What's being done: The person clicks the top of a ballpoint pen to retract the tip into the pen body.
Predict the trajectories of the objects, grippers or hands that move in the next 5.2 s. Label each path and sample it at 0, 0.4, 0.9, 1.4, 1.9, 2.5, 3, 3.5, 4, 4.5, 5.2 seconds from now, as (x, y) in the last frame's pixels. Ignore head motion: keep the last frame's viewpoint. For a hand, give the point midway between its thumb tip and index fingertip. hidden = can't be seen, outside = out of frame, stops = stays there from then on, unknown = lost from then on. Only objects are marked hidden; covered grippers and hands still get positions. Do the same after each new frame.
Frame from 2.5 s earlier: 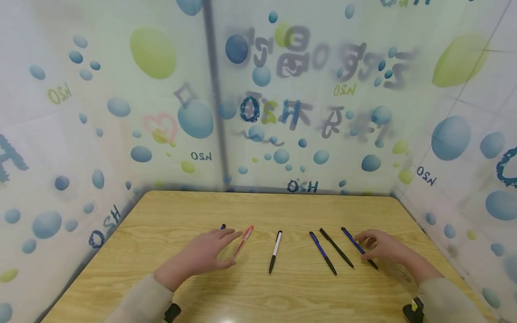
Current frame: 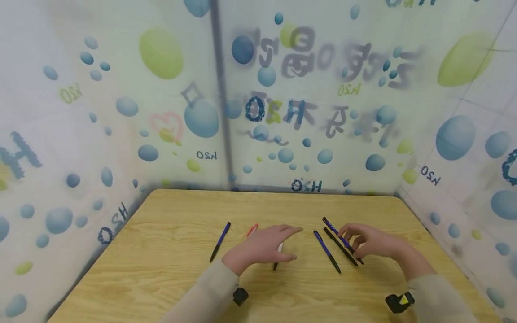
blue and black ballpoint pen: (343, 240) (323, 237) (308, 233) (295, 230) (288, 230) (286, 230) (285, 229) (284, 230) (284, 231) (284, 229) (299, 225)
left hand: (296, 243) (293, 232) (289, 220) (284, 210) (281, 208) (282, 207) (282, 206) (282, 207) (283, 208) (283, 204) (270, 214)
right hand: (341, 246) (321, 245) (304, 241) (292, 240) (285, 242) (282, 243) (280, 244) (280, 245) (280, 246) (280, 246) (296, 240)

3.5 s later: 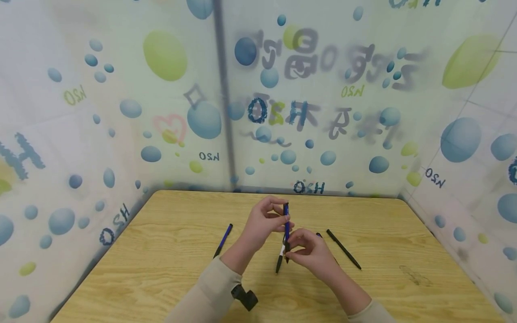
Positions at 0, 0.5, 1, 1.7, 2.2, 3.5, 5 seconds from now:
blue and black ballpoint pen: (287, 232) (287, 233) (287, 231) (302, 227) (324, 227) (369, 239) (373, 246)
left hand: (285, 209) (286, 210) (286, 206) (273, 216) (253, 222) (210, 234) (202, 243)
right hand: (283, 248) (283, 248) (283, 248) (299, 243) (323, 241) (367, 249) (369, 249)

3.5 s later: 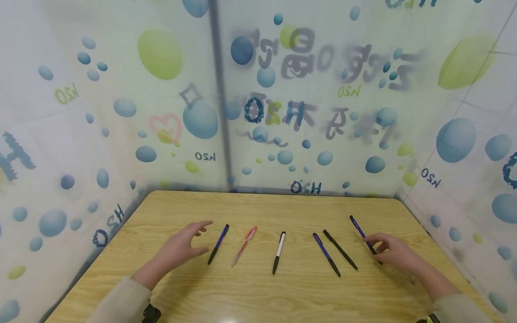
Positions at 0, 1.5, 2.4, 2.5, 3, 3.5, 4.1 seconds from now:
left hand: (206, 235) (198, 245) (224, 243) (227, 244) (237, 248) (249, 251) (264, 248)
right hand: (363, 249) (366, 250) (339, 252) (338, 254) (335, 259) (339, 260) (343, 255)

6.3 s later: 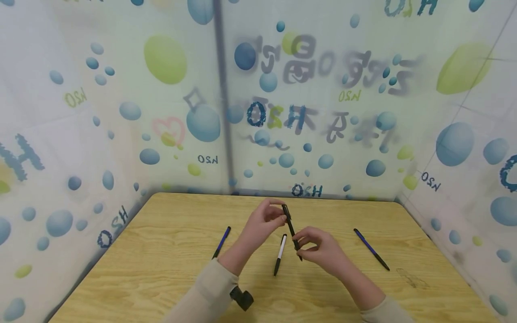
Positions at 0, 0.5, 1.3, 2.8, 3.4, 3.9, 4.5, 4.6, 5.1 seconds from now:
black ballpoint pen: (292, 232) (289, 231) (286, 232) (291, 230) (318, 228) (336, 232) (351, 245) (352, 247) (352, 250)
left hand: (282, 210) (284, 210) (283, 210) (277, 214) (251, 222) (228, 227) (214, 237) (213, 238) (206, 242)
right hand: (290, 246) (285, 246) (281, 246) (287, 247) (315, 243) (335, 246) (350, 259) stops

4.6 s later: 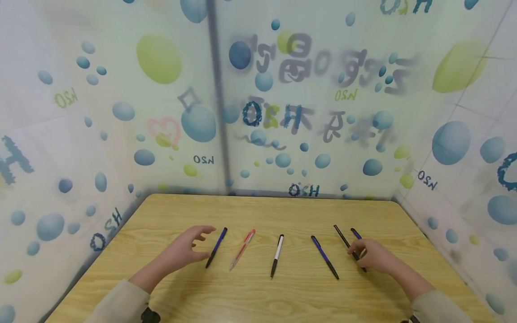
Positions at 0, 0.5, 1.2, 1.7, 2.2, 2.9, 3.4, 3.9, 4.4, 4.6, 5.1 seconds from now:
blue and black ballpoint pen: (325, 257) (325, 257) (325, 257) (325, 257) (323, 258) (312, 246) (302, 238) (293, 236) (288, 233) stops
left hand: (209, 240) (202, 244) (214, 244) (228, 245) (240, 247) (259, 241) (272, 227) (278, 216) (279, 211) stops
right hand: (350, 261) (350, 262) (333, 260) (320, 267) (322, 269) (312, 256) (300, 251) (291, 249) (285, 247) (283, 246) (279, 248)

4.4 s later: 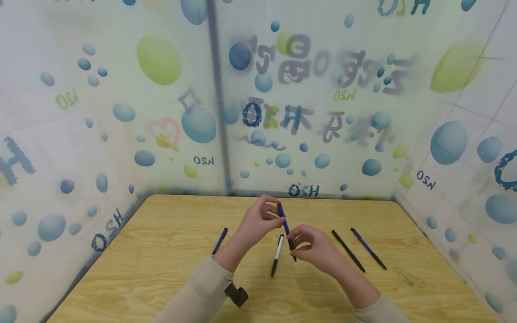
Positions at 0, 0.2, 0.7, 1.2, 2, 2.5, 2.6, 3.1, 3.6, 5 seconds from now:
blue and black ballpoint pen: (288, 232) (286, 231) (285, 231) (284, 232) (282, 232) (289, 229) (293, 228) (310, 230) (320, 237) (328, 251)
left hand: (279, 211) (279, 209) (281, 209) (280, 210) (278, 208) (273, 210) (269, 211) (251, 223) (230, 231) (224, 244)
right hand: (285, 246) (283, 245) (279, 247) (278, 249) (277, 249) (285, 246) (289, 245) (308, 242) (318, 248) (325, 262)

